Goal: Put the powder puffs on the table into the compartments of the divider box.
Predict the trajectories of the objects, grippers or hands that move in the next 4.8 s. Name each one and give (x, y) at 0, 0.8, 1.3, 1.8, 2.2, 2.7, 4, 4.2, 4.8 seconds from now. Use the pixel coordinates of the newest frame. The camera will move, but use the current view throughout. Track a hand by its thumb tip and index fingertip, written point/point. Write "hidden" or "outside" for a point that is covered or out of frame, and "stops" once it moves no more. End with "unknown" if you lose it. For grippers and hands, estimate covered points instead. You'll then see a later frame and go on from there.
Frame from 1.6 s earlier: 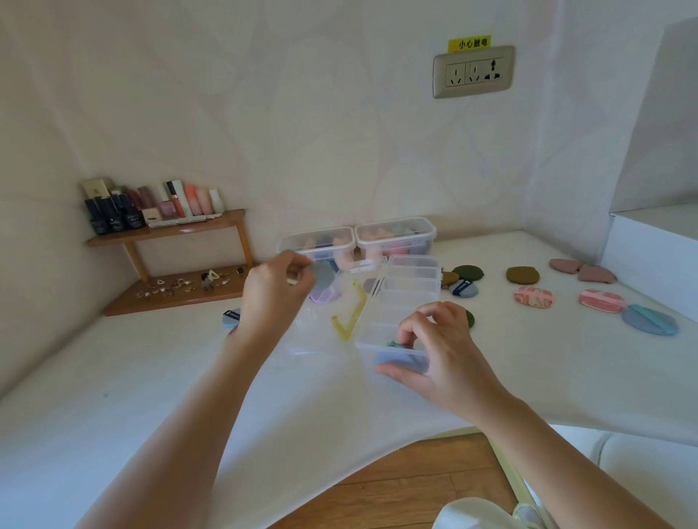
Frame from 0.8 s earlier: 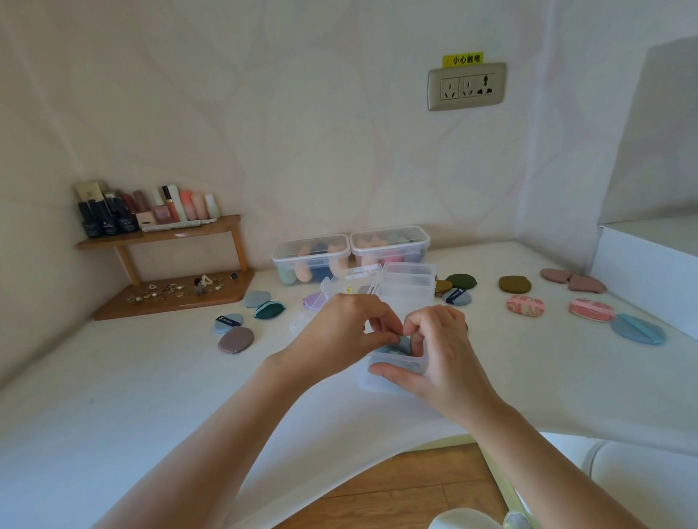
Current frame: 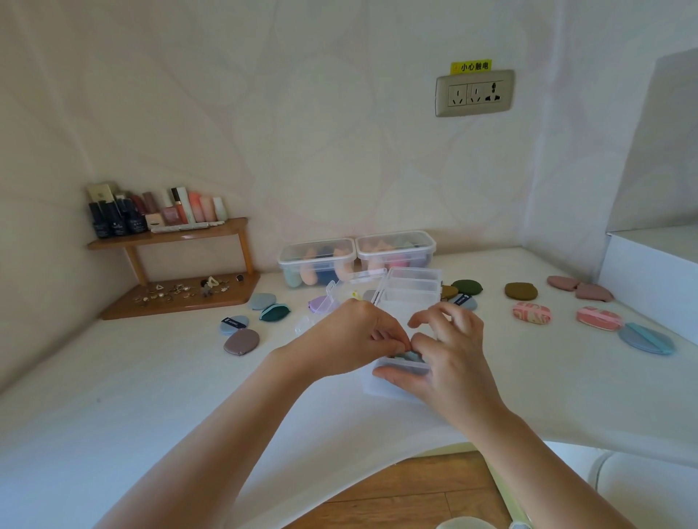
clear plastic divider box: (406, 325) (395, 324) (396, 325) (405, 322) (405, 319) (407, 320) (416, 320) (414, 318) (392, 338)
pale gray-green powder puff: (262, 301) (266, 300) (273, 275) (368, 310) (389, 327) (407, 331) (407, 344) (407, 344) hidden
left hand: (399, 345)/(410, 344) (263, 296)/(250, 304) (279, 274)/(274, 278) (363, 310)/(359, 304) (383, 324)/(384, 316) (403, 340)/(400, 330) (375, 352)/(406, 314) (412, 382)/(422, 324) (361, 409)/(384, 361)
right hand: (376, 363)/(411, 351) (374, 365)/(407, 348) (376, 364)/(407, 349) (375, 364)/(405, 350) (378, 366)/(397, 347) (379, 365)/(395, 350) (397, 343)/(420, 319) (473, 298)/(468, 312) (470, 295)/(467, 282)

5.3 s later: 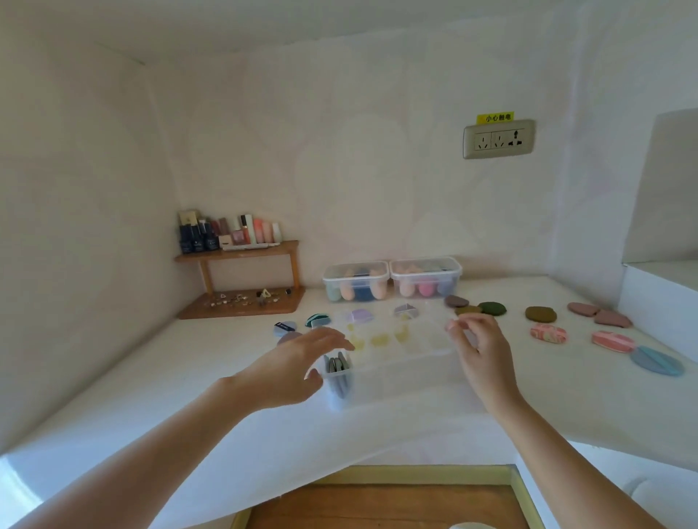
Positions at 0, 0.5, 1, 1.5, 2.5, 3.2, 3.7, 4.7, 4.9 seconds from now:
clear plastic divider box: (398, 362) (388, 345) (391, 341) (400, 334) (440, 328) (445, 329) (435, 327) stops
blue powder puff with black ribbon: (285, 327) (285, 327) (294, 306) (369, 338) (427, 344) (427, 344) (427, 344) hidden hidden
large blue powder puff with teal ribbon: (658, 361) (658, 361) (658, 361) (658, 361) (658, 361) (638, 344) (474, 305) (427, 336) (429, 341)
left hand: (318, 369)/(352, 343) (287, 323)/(294, 315) (289, 306)/(291, 313) (369, 336)/(381, 331) (455, 368)/(439, 346) (453, 369)/(431, 341) (433, 390)/(439, 338) (428, 379)/(426, 318) (432, 380)/(429, 325)
right hand: (451, 324)/(451, 330) (428, 312)/(446, 321) (439, 303)/(448, 308) (418, 315)/(431, 307) (533, 332)/(531, 314) (641, 346)/(656, 350) (489, 290)/(491, 301) (416, 326)/(418, 330) (417, 332)/(413, 330)

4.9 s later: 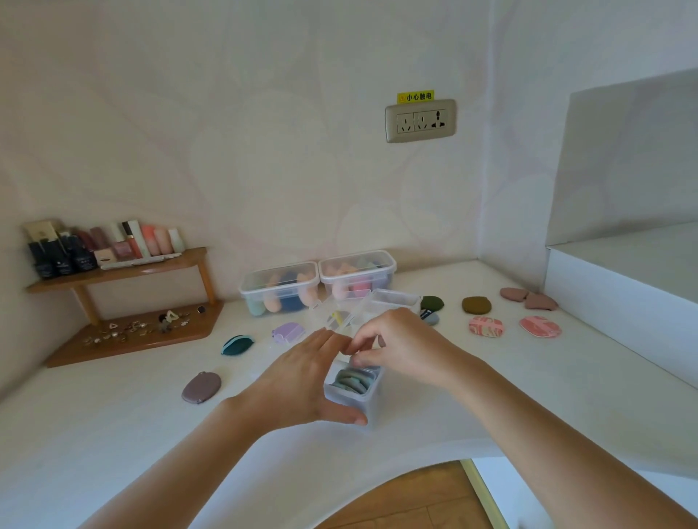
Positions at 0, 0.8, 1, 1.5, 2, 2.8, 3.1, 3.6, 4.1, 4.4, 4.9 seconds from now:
clear plastic divider box: (371, 347) (376, 345) (376, 345) (372, 344) (374, 345) (366, 354) (364, 354) (364, 354) (363, 352) (365, 351) (332, 364)
blue powder puff with black ribbon: (430, 317) (429, 315) (430, 315) (412, 296) (372, 338) (361, 354) (357, 364) (358, 368) hidden hidden hidden
left hand: (371, 420)/(363, 346) (378, 423)/(377, 363) (378, 421)/(379, 364) (375, 432)/(366, 376) (391, 426)/(361, 379) (381, 425)/(365, 364) (379, 428)/(354, 364) (379, 429)/(357, 355) (382, 420)/(361, 348) (379, 421)/(362, 366) (351, 443)/(323, 396)
right hand: (349, 359)/(346, 355) (426, 315)/(428, 307) (427, 314)/(428, 314) (420, 290)/(417, 295) (376, 328)/(374, 324) (353, 340)/(370, 351) (355, 343)/(356, 341) (362, 353)/(353, 362) (368, 357)/(354, 361) (384, 326)/(386, 334) (411, 368)/(417, 342)

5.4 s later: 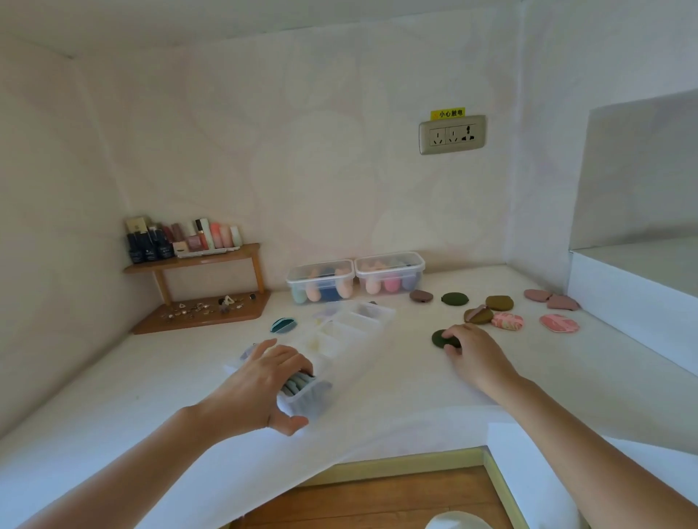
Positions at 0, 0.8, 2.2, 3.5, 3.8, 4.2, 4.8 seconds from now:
clear plastic divider box: (336, 354) (256, 336) (319, 336) (324, 338) (324, 337) (327, 338) (346, 335)
lilac powder puff: hidden hidden (319, 331) (329, 351) (326, 351) (331, 350) (388, 323)
mauve-brown powder puff: (249, 355) (249, 355) (249, 355) (249, 355) (249, 355) (249, 355) (249, 329)
left hand: (321, 421)/(319, 372) (240, 376)/(238, 368) (349, 372)/(328, 333) (341, 379)/(320, 357) (337, 379)/(319, 354) (337, 385)/(323, 355) (260, 324)/(265, 324)
right hand: (448, 342)/(444, 333) (334, 318)/(328, 321) (331, 336)/(321, 344) (336, 344)/(335, 349) (331, 340)/(335, 344) (326, 335)/(339, 346) (371, 317)/(378, 312)

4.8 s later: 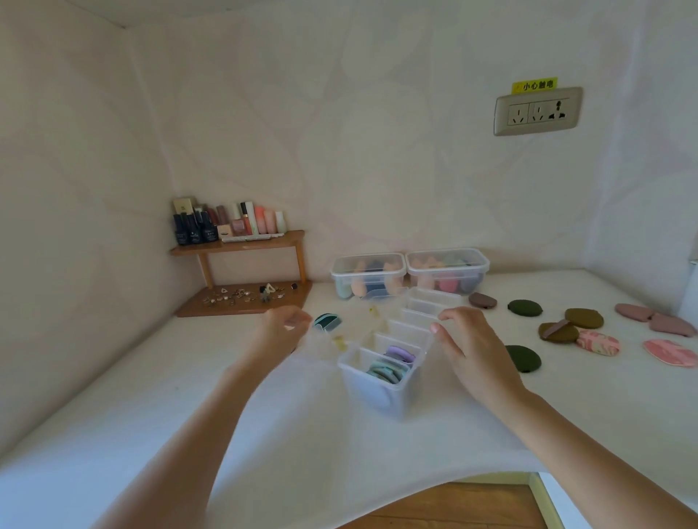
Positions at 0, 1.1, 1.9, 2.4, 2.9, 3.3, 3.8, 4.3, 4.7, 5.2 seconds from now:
clear plastic divider box: (406, 347) (421, 345) (428, 334) (467, 328) stops
mauve-brown powder puff: (292, 324) (429, 329) (431, 340) (463, 324) (463, 324) hidden hidden hidden hidden hidden
mauve-brown powder puff: (482, 301) (482, 301) (478, 297) (477, 304) (460, 302) (458, 329) (463, 327) (460, 331) (463, 344) hidden
left hand: (305, 321)/(311, 321) (422, 331)/(425, 324) (420, 341)/(437, 340) (440, 330)/(453, 330) (447, 330)/(448, 334) (449, 336)/(450, 340) (448, 337)/(451, 345) (449, 337)/(452, 343) (458, 335)/(450, 324) (461, 332)/(460, 337)
right hand: (434, 326)/(440, 320) (441, 315)/(439, 309) (481, 292)/(476, 294) (481, 299)/(478, 293) (462, 299)/(455, 289) (460, 317)/(459, 326) (454, 313)/(449, 314) (470, 326)/(462, 325) (475, 331)/(477, 345) (535, 303)/(528, 309)

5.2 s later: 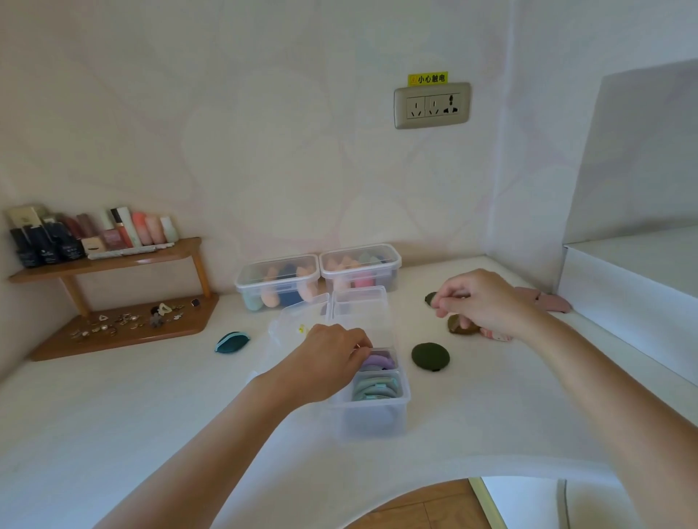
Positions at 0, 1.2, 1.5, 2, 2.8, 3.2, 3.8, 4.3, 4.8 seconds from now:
olive-brown powder puff with ribbon: (464, 325) (388, 316) (390, 325) (384, 337) (393, 344) (393, 344) hidden hidden hidden
plain olive-brown powder puff: (485, 304) (485, 304) (485, 304) (485, 304) (485, 304) (478, 305) (398, 297) (383, 326) (387, 328)
left hand: (370, 341)/(372, 345) (394, 339)/(389, 344) (395, 336)/(389, 333) (391, 337)/(384, 332) (387, 339)/(388, 336) (388, 336)/(391, 337) (389, 339)/(389, 340) (387, 333)/(385, 346) (386, 339)/(391, 338)
right hand: (440, 301)/(433, 308) (389, 302)/(383, 300) (385, 308)/(379, 315) (384, 331)/(386, 338) (485, 285)/(470, 286) (495, 306)/(480, 289) (402, 297)/(397, 288) (393, 313)/(400, 325) (389, 322)/(385, 329)

